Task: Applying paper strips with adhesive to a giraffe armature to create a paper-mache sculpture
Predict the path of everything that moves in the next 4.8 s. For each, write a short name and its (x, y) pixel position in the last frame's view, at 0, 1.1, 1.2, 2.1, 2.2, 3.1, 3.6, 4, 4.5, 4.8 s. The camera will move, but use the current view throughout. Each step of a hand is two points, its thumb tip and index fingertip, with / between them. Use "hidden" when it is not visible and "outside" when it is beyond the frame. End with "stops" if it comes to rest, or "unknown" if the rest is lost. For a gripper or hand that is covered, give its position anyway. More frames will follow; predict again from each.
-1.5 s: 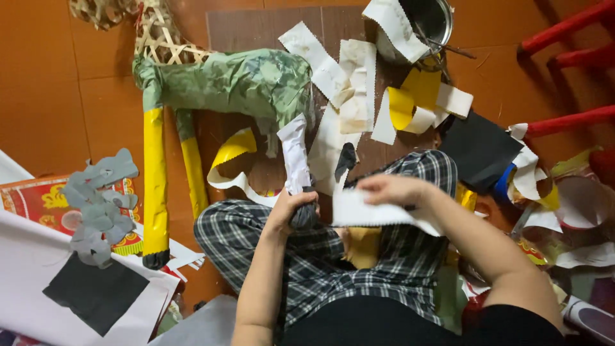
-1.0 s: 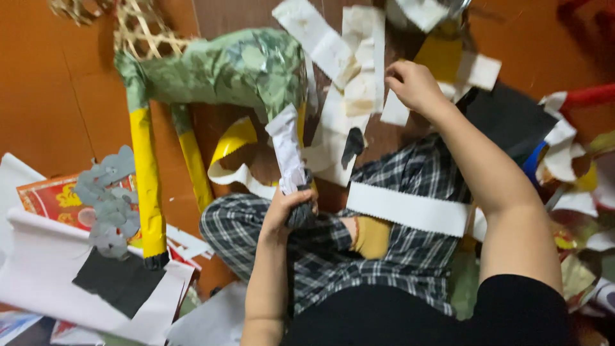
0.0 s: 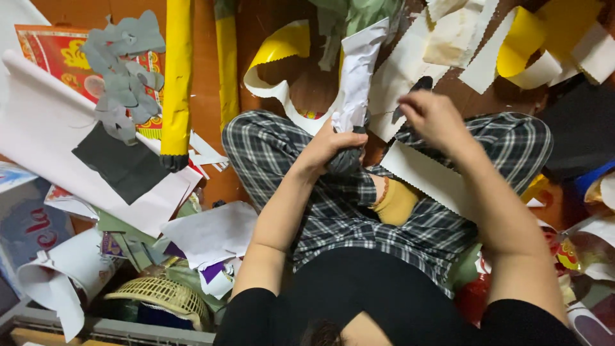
paper-covered giraffe armature: (288, 24) outside outside (254, 140) stops
long yellow and white paper strip: (288, 104) (393, 103) (408, 114) (421, 234) (412, 239) (393, 191) (320, 167) (335, 158) (340, 160) (341, 158)
small black paper scrap: (417, 91) (573, 50) (591, 45) (424, 116) (410, 96) (268, 110) stops
left hand: (373, 142)/(367, 117) (356, 122)/(352, 112) (355, 120)/(352, 116) (417, 129)/(437, 100) (401, 119)/(412, 106) (249, 110)/(230, 85) (291, 151)/(301, 148) (302, 146)/(301, 143) (292, 138)/(296, 149) (290, 133)/(300, 145)
right hand: (400, 110)/(397, 103) (480, 70)/(496, 72) (505, 74)/(512, 76) (422, 166)/(421, 163) (416, 176)/(413, 170) (446, 134)/(449, 122) (355, 162)/(339, 155) (354, 170)/(342, 176) (353, 156)/(361, 158) (348, 154)/(355, 151)

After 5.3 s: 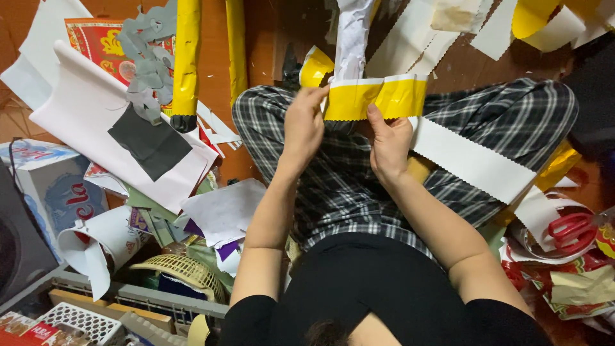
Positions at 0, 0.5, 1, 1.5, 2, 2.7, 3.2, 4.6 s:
paper-covered giraffe armature: (279, 24) (286, 25) (296, 17) (289, 19) (291, 18) (285, 18) (272, 18) (272, 10)
long yellow and white paper strip: (367, 99) (372, 94) (371, 94) (370, 93) (375, 94) (378, 90) (348, 100) (371, 86)
left hand: (317, 106)/(330, 88) (372, 99)/(357, 94) (369, 97)/(355, 95) (378, 113)/(359, 97) (374, 106)/(359, 97) (343, 91)/(355, 83) (367, 104)/(330, 66) (367, 98)/(346, 77)
right hand: (370, 103)/(378, 100) (376, 108)/(385, 104) (358, 123)/(355, 128) (358, 103)/(360, 125) (378, 99)/(391, 110) (362, 75)/(375, 65) (342, 85)/(348, 79) (363, 80)/(365, 76)

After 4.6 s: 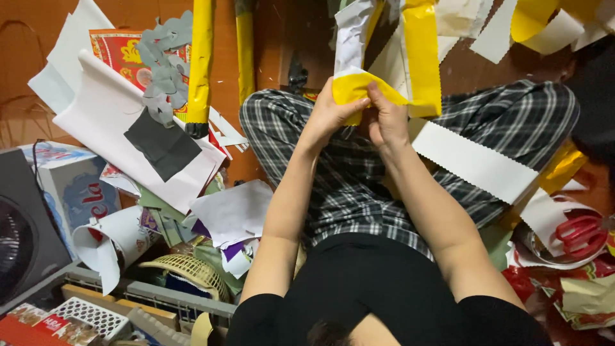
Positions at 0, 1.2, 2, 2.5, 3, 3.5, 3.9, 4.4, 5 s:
paper-covered giraffe armature: (283, 19) outside outside outside outside outside outside outside outside
long yellow and white paper strip: (380, 91) (386, 74) (397, 39) (381, 60) (371, 63) (308, 34) (378, 42) (344, 61) (344, 83)
left hand: (376, 103)/(355, 82) (381, 106)/(337, 53) (395, 66)/(394, 22) (368, 77)/(337, 42) (363, 90)/(334, 41) (307, 25)/outside (362, 51)/(307, 9) (360, 67)/(322, 19) (374, 52)/outside
right hand: (371, 86)/(373, 82) (353, 65)/(353, 64) (391, 71)/(386, 69) (441, 45)/(442, 45) (333, 40)/(343, 42) (329, 63)/(383, 19) (383, 37)/(385, 38) (367, 55)/(364, 36) outside/(334, 11)

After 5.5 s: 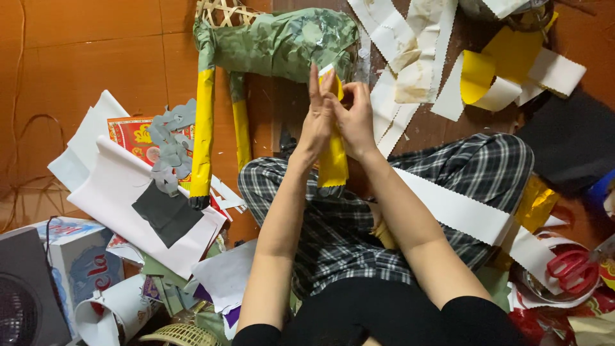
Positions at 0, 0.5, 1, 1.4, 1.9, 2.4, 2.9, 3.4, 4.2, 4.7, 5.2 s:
paper-covered giraffe armature: (279, 46) (280, 45) (279, 43) (281, 37) (271, 33) (284, 25) (287, 37) (278, 35) stops
long yellow and white paper strip: (332, 139) (332, 125) (334, 138) (337, 137) (333, 132) (348, 123) (340, 131) (330, 133) (336, 125) (338, 132) (342, 133)
thin wooden glue stick: hidden hidden hidden hidden outside (457, 33) (308, 73) (322, 103) (312, 90) (526, 2) outside
left hand: (332, 98)/(315, 64) (342, 138)/(320, 113) (342, 153)/(322, 122) (317, 122)/(322, 120) (313, 115)/(330, 115) (340, 103)/(378, 119) (333, 100)/(355, 94) (290, 88)/(317, 91) (298, 86)/(301, 71) (276, 91)/(301, 71) (268, 97)/(308, 74)
right hand: (324, 95)/(339, 92) (342, 82)/(345, 89) (331, 52)/(334, 36) (463, 14)/(458, 10) outside (482, 47)/(461, 44) (330, 110)/(330, 81) (338, 139)/(341, 112) (363, 107)/(356, 95) (555, 49)/(561, 49) (346, 84)/(367, 73)

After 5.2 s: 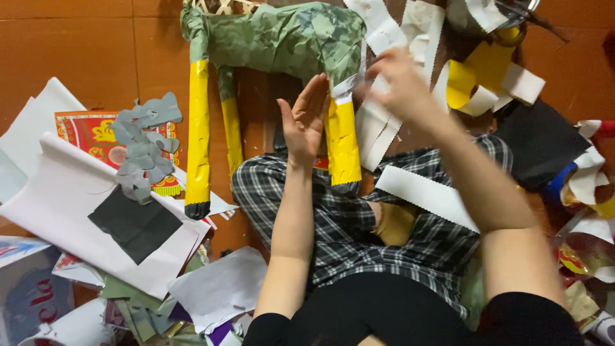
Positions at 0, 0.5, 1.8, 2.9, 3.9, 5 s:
paper-covered giraffe armature: (274, 43) (274, 46) (270, 33) (236, 58) (252, 101) (219, 65)
long yellow and white paper strip: (343, 139) (342, 125) (330, 108) (234, 151) (226, 167) (250, 165)
left hand: (277, 102)/(318, 80) (337, 119)/(313, 103) (354, 159)/(326, 119) (272, 194)/(229, 158) (230, 204)/(223, 171) (358, 183)/(362, 169)
right hand: (354, 90)/(368, 82) (346, 82)/(353, 90) (334, 151)/(332, 153) (304, 177)/(307, 155) (317, 191)/(315, 143) (409, 143)/(407, 143)

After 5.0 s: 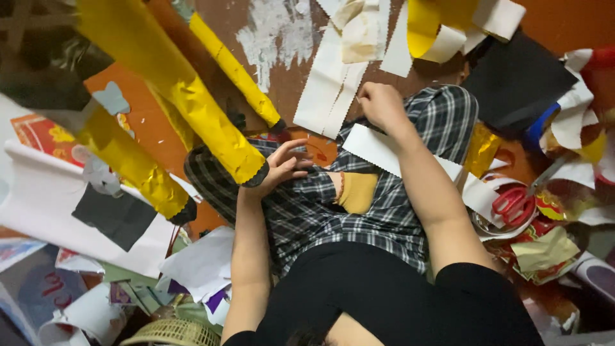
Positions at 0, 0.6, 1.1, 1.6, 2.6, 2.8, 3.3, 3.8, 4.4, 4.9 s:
white-backed zigzag paper strip: (382, 152) (382, 152) (382, 152) (382, 152) (353, 196) (353, 196) (357, 185) (362, 183) (390, 184) (390, 184)
left hand: (294, 157)/(303, 139) (291, 153)/(299, 135) (289, 153)/(296, 136) (286, 155)/(293, 138) (316, 166)/(306, 170) (312, 171)/(305, 175) (315, 172)/(312, 182) (326, 167)/(321, 158) (322, 144)/(316, 117) (321, 142)/(314, 114)
right hand: (362, 100)/(362, 100) (390, 76)/(389, 72) (379, 75)/(378, 68) (376, 82)/(379, 83) (317, 151)/(324, 149) (316, 154)/(324, 149) (326, 150)/(333, 149) (328, 153)/(333, 148) (370, 91)/(368, 81) (383, 60)/(378, 53)

